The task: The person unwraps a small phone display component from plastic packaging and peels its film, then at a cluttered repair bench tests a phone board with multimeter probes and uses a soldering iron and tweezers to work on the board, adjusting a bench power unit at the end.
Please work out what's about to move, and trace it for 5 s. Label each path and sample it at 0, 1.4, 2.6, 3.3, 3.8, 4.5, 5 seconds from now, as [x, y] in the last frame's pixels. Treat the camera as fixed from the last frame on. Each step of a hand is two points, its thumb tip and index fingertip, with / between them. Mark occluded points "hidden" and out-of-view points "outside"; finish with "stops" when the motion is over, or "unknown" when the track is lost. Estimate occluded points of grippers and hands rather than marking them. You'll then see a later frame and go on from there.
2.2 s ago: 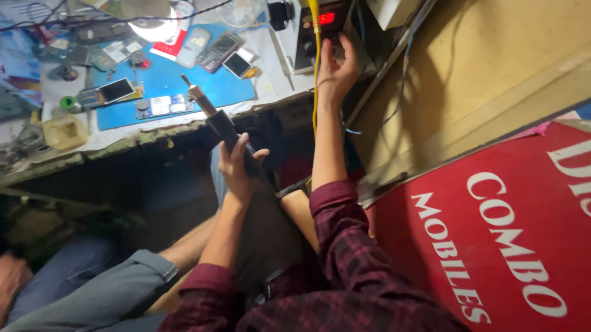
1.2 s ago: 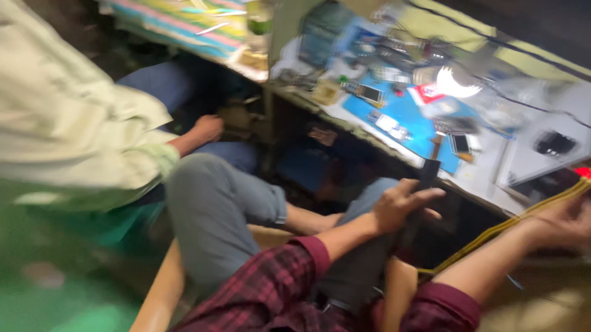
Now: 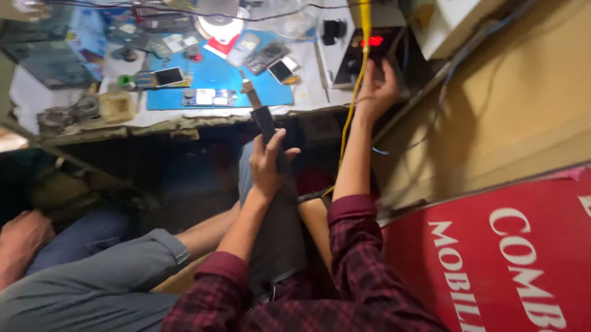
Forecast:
black hot air gun with hose: [264, 124] [184, 155] [309, 102] [314, 129] [317, 134] [273, 125] [290, 118]
left hand: [299, 148]/[281, 130] [222, 189]/[188, 161] outside outside outside [143, 102]/[138, 107] [110, 100]/[106, 105]
right hand: [371, 56]/[383, 53] [205, 157]/[202, 135] [320, 122]/[297, 121] [319, 146]/[326, 99] [324, 151]/[332, 104] [271, 143]/[284, 100] [286, 132]/[303, 97]

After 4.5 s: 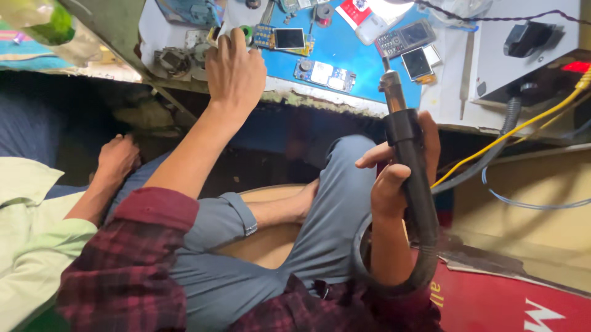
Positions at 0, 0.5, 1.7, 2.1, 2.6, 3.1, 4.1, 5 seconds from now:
black hot air gun with hose: [407, 148] [425, 140] [434, 124] [434, 125] [427, 129] [437, 139] [433, 131] [432, 133]
metal tweezers: hidden [215, 31] [255, 50] [310, 46] [315, 56] [217, 45] [197, 59] [182, 61]
left hand: [253, 58]/[247, 61] [227, 53]/[222, 57] [261, 48]/[249, 45] [299, 38]/[288, 28] [310, 50]/[298, 43] [204, 46]/[190, 44] [202, 55]/[194, 55] [168, 56]/[164, 57]
right hand: [404, 175]/[427, 116] [420, 161]/[446, 115] [448, 133]/[426, 102] [413, 124]/[433, 102] [410, 124]/[430, 106] [427, 134]/[439, 113] [421, 129]/[432, 106] [419, 130]/[431, 109]

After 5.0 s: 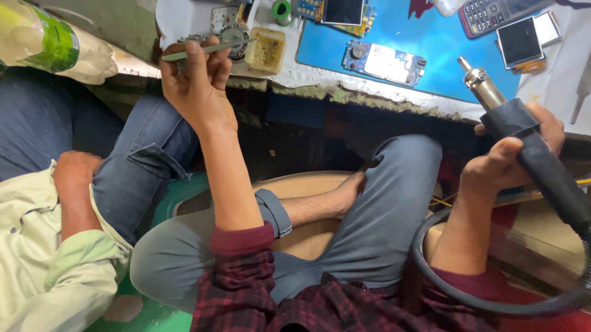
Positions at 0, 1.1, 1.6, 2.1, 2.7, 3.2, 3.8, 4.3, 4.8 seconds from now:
black hot air gun with hose: [528, 148] [526, 150] [519, 149] [497, 146] [499, 148] [502, 148] [497, 150] stops
metal tweezers: [209, 49] [401, 66] [412, 48] [407, 45] [408, 48] [404, 44] [410, 54] [412, 58] [412, 58]
left hand: [192, 46]/[189, 44] [415, 66]/[404, 58] [416, 31]/[409, 25] [410, 32]/[405, 19] [411, 37]/[410, 31] [417, 49]/[416, 42] [409, 37]/[408, 40] [413, 43]/[410, 34] [411, 45]/[410, 36]
right hand: [511, 146]/[531, 109] [504, 150]/[531, 110] [496, 147]/[520, 109] [473, 139]/[494, 110] [477, 143]/[499, 113] [479, 143]/[502, 113] [473, 146]/[485, 117] [474, 145]/[493, 120] [478, 145]/[496, 120]

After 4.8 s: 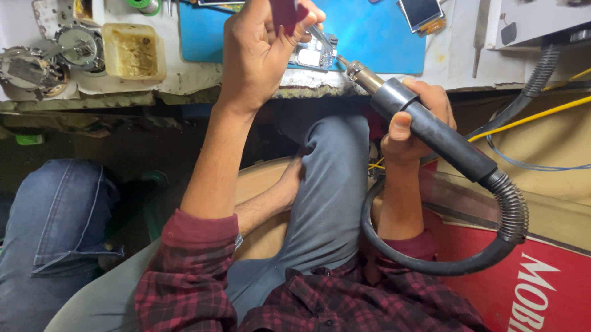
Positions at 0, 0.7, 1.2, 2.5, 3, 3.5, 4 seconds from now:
black hot air gun with hose: [419, 118] [421, 119] [421, 119] [441, 108] [448, 84] [440, 73] [433, 77]
metal tweezers: [315, 32] [315, 32] [317, 33] [316, 34] [310, 20] [311, 22] [309, 16]
left hand: [310, 16]/[306, 6] [315, 18]/[309, 11] [314, 17]/[311, 10] [317, 15]/[317, 13] [317, 14]/[316, 7] stops
right hand: [398, 117]/[409, 83] [400, 117]/[411, 84] [400, 118]/[411, 84] [408, 106]/[428, 68] [404, 82]/[424, 48] [392, 73]/[411, 40] [388, 80]/[408, 44]

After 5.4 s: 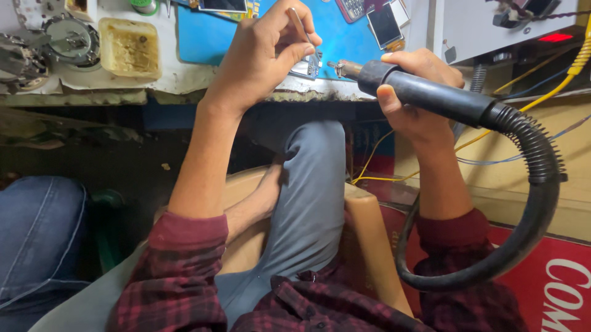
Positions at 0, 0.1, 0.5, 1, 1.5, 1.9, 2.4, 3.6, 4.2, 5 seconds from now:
black hot air gun with hose: [413, 89] [413, 90] [411, 91] [410, 89] [411, 88] [440, 122] [423, 128] [352, 82] [346, 82] [347, 82]
left hand: [311, 45]/[303, 31] [310, 45]/[303, 31] [309, 41]/[299, 29] [310, 38]/[300, 26] [311, 38]/[302, 26] [311, 44]/[304, 29] [375, 163]/[359, 163] [336, 135]/[337, 127] stops
right hand: [375, 87]/[390, 62] [375, 88]/[390, 62] [373, 89]/[387, 65] [373, 87]/[386, 63] [373, 87]/[388, 62] [413, 116]/[433, 86] [405, 114]/[454, 96] [540, 40]/[537, 35] [535, 37]/[534, 34] [523, 38]/[536, 32]

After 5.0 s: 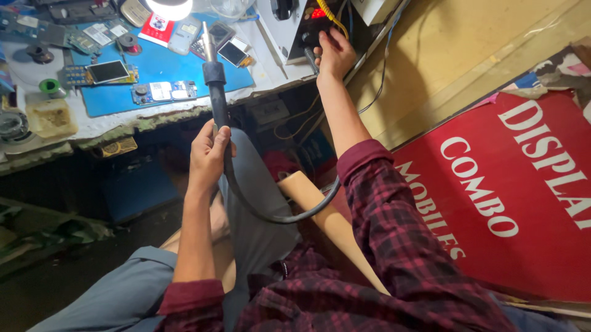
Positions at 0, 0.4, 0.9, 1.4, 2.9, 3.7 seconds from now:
black hot air gun with hose: [216, 89] [215, 90] [216, 88] [238, 56] [270, 30] [292, 21]
left hand: [227, 128]/[231, 124] [226, 128]/[230, 125] [226, 125]/[230, 126] [236, 94]/[244, 83] [274, 67]/[273, 53] [296, 68]/[281, 61]
right hand: [320, 22]/[329, 16] [318, 29]/[330, 19] [310, 70]/[313, 60] [266, 147]/[261, 147] [255, 184]/[264, 149] [299, 153]/[304, 140]

